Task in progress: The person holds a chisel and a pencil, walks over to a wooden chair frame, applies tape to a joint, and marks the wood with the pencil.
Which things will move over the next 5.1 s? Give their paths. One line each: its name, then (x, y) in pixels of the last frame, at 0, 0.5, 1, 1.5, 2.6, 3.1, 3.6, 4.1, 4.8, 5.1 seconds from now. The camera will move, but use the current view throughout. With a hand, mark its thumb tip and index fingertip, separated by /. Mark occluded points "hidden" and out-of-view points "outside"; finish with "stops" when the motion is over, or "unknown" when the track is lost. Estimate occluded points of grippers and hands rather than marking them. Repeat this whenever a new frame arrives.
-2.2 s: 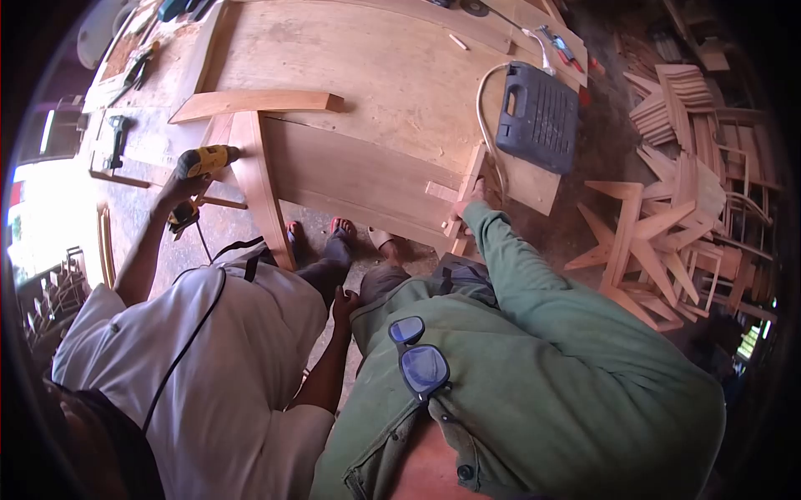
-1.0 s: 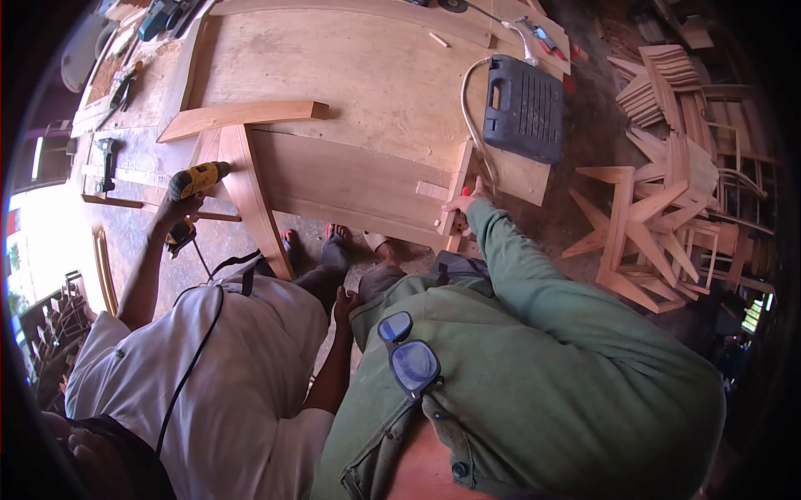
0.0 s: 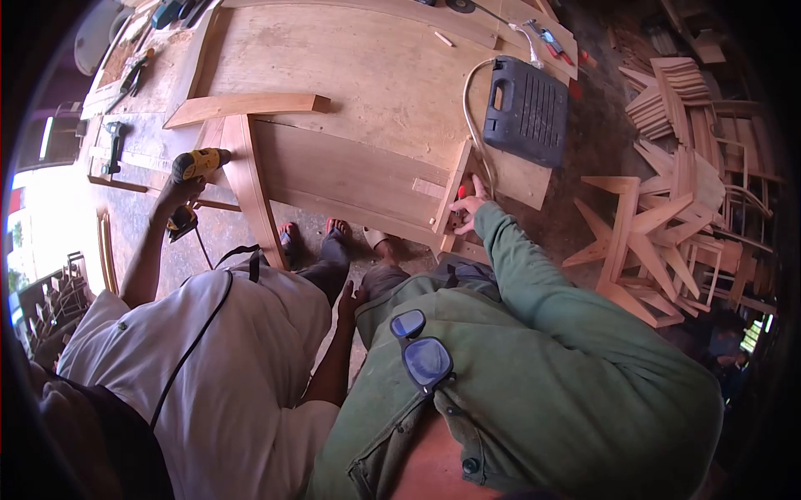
orange-handled chisel: hidden hidden (464, 335) (537, 279) (520, 316) (512, 316) (509, 319) (549, 332) (639, 317) (680, 270)
yellow-orange pencil: hidden (388, 353) (457, 337) (518, 278) (509, 321) (500, 319) (499, 321) (547, 340) (606, 312) (662, 260)
left hand: (355, 309)/(353, 313) (404, 355)/(403, 363) (475, 343)/(465, 321) (536, 291)/(532, 249) (525, 325)/(520, 310) (518, 322)/(514, 307) (517, 325)/(511, 307) (546, 351)/(554, 337) (608, 315)/(609, 307) (663, 263)/(662, 253)
right hand: (449, 207)/(472, 178) (455, 213)/(469, 179) (463, 209)/(469, 178) (575, 205)/(524, 225) (478, 202)/(472, 176) (464, 212)/(475, 180) (521, 233)/(518, 238) (542, 331)/(537, 323) (642, 320)/(635, 316) (684, 273)/(676, 268)

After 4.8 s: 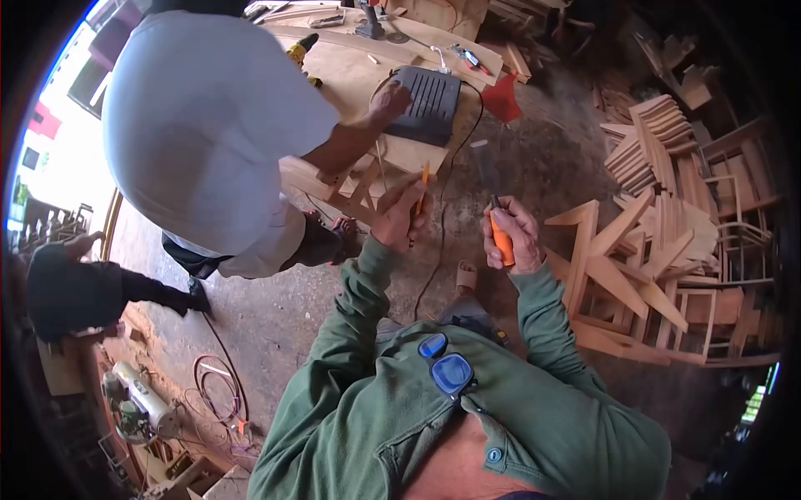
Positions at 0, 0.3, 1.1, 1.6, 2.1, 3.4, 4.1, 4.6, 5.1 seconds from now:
orange-handled chisel: (496, 209) (561, 154) (521, 89) (495, 48) (501, 17) (515, 16) outside (519, 23) (517, 28)
yellow-orange pencil: (423, 187) (506, 129) (489, 74) (470, 37) (480, 5) (500, 6) (515, 7) (492, 4) (510, 14)
left hand: (420, 185)/(432, 187) (502, 126)/(509, 127) (484, 70)/(490, 72) (462, 29)/(466, 28) (477, 3)/(473, 1) (497, 1)/outside (513, 15)/(505, 7) (501, 11)/(493, 7) (516, 14)/(505, 8)
right hand: (500, 209)/(491, 211) (571, 157)/(554, 154) (530, 88)/(518, 94) (502, 49)/(493, 54) (509, 18)/(499, 22) (520, 17)/(521, 24) outside (524, 23)/(526, 30) (521, 25)/(522, 34)

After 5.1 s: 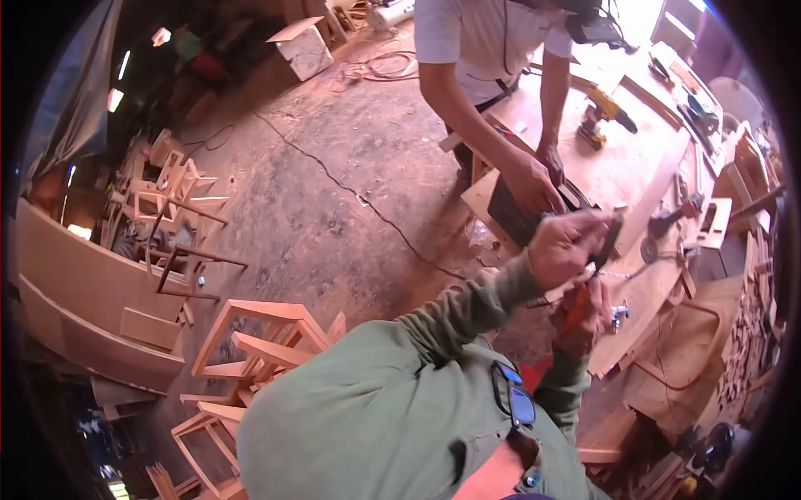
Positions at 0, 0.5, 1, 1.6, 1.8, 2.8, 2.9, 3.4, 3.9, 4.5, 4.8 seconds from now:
orange-handled chisel: (593, 272) (614, 284) (601, 284) (690, 278) (684, 286) (632, 274) (677, 287) (623, 283) (651, 286) (619, 287) (624, 291)
yellow-orange pencil: (601, 225) (606, 218) (622, 221) (635, 287) (633, 229) (652, 226) (650, 284) (651, 231) (639, 241) (647, 232) (654, 239)
left hand: (601, 235)/(611, 219) (596, 224)/(609, 220) (609, 235)/(617, 224) (622, 282)/(635, 262) (624, 241)/(632, 228) (643, 246)/(655, 229) (637, 289)/(653, 274) (636, 247)/(647, 231) (632, 249)/(639, 237) (634, 244)/(645, 235) (638, 255)/(648, 243)
right hand: (598, 282)/(584, 282) (618, 290)/(600, 291) (605, 291)/(589, 294) (684, 285)/(671, 281) (689, 291)/(672, 284) (637, 284)/(619, 290) (683, 288)/(666, 286) (623, 295)/(609, 300) (655, 292)/(634, 292) (620, 296)/(604, 302) (625, 299)/(610, 304)

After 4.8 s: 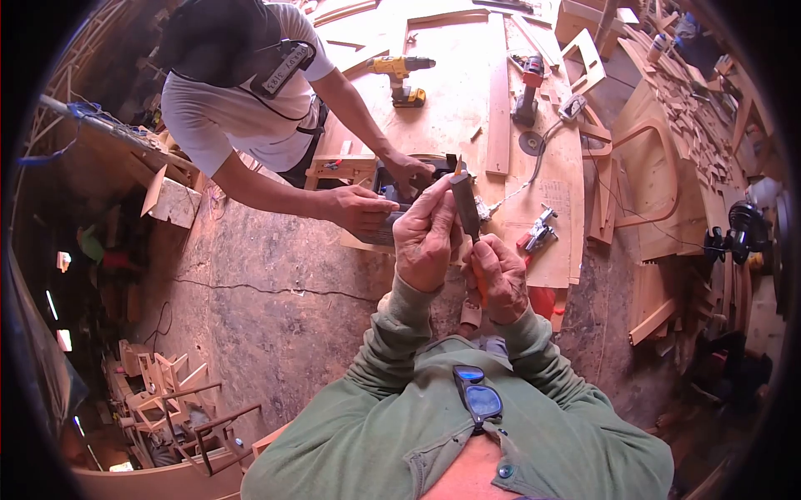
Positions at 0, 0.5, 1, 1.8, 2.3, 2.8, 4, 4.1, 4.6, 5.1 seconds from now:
orange-handled chisel: (474, 237) (596, 188) (456, 243) (457, 238) (456, 233) (447, 234) (476, 242) (501, 233) (470, 247) (555, 208)
yellow-orange pencil: (458, 167) (473, 226) (448, 181) (455, 182) (434, 176) (441, 173) (473, 190) (489, 219) (462, 198) (475, 228)
left hand: (451, 200)/(456, 177) (469, 235)/(478, 220) (440, 205)/(447, 184) (447, 206)/(450, 182) (427, 188)/(436, 172) (431, 192)/(442, 180) (467, 215)/(473, 198) (482, 229)/(487, 210) (458, 215)/(462, 197) (472, 236)/(476, 220)
right hand: (481, 243)/(470, 260) (597, 192)/(575, 198) (459, 254)/(448, 268) (459, 247)/(448, 260) (462, 238)/(449, 253) (449, 241)/(441, 257) (482, 250)/(471, 264) (509, 235)/(493, 245) (473, 253)/(462, 268) (568, 198)/(548, 203)

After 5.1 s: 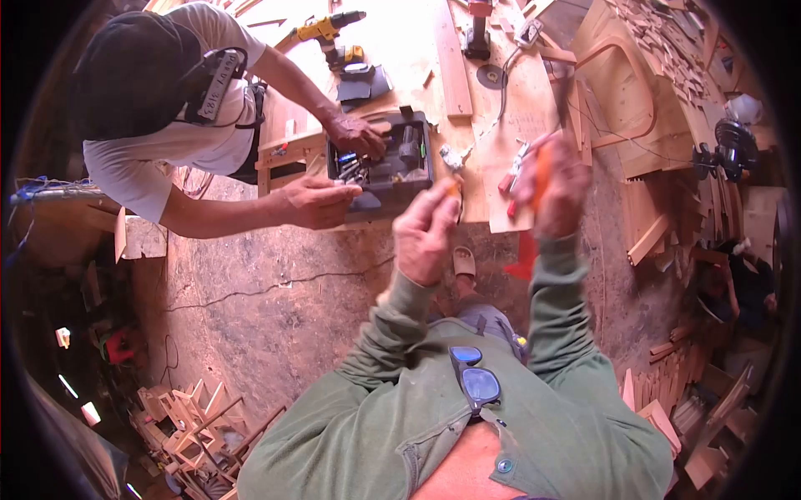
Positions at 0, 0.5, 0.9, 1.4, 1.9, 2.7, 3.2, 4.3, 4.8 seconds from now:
orange-handled chisel: (547, 152) (563, 199) (574, 243) (584, 304) (566, 393) (682, 359) (687, 451) outside outside
yellow-orange pencil: (452, 190) (439, 233) (425, 276) (405, 336) (426, 354) (471, 302) (580, 286) (128, 414) (328, 308)
left hand: (451, 201)/(452, 180) (357, 201)/(386, 137) (353, 244)/(391, 188) (422, 384)/(455, 356) (433, 399)/(465, 373) (517, 342)/(528, 323) (622, 325)/(622, 295) outside outside
right hand: (561, 139)/(537, 147) (716, 105)/(706, 108) (699, 117)/(683, 120) (526, 346)/(530, 332) (487, 436)/(480, 421) (605, 395)/(624, 365) (636, 452)/(659, 425) unknown

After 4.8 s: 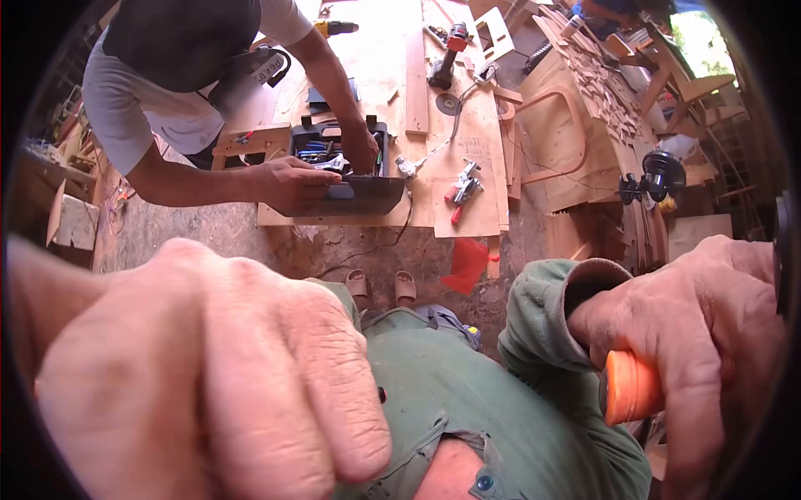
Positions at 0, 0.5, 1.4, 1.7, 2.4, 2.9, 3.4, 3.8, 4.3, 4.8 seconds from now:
orange-handled chisel: (632, 385) (500, 217) (480, 206) (481, 208) (524, 196) (486, 213) (482, 208) (498, 201) (485, 213) (487, 207)
yellow-orange pencil: (354, 214) (430, 208) (472, 179) (474, 176) (474, 173) (477, 175) (473, 183) (474, 182) (474, 194) (477, 194)
left hand: outside/(463, 441) (436, 182)/(455, 190) (470, 165)/(477, 171) (472, 165)/(479, 171) (470, 176)/(479, 183) (474, 175)/(484, 175) (470, 181)/(477, 183) (473, 186)/(474, 186) (472, 179)/(479, 181) (475, 186)/(479, 184)
right hand: (748, 271)/(729, 223) (493, 222)/(492, 222) (486, 221)/(479, 212) (486, 224)/(481, 217) (527, 205)/(516, 204) (491, 225)/(489, 219) (487, 219)/(484, 214) (503, 208)/(493, 211) (490, 222)/(486, 217) (493, 216)/(489, 214)

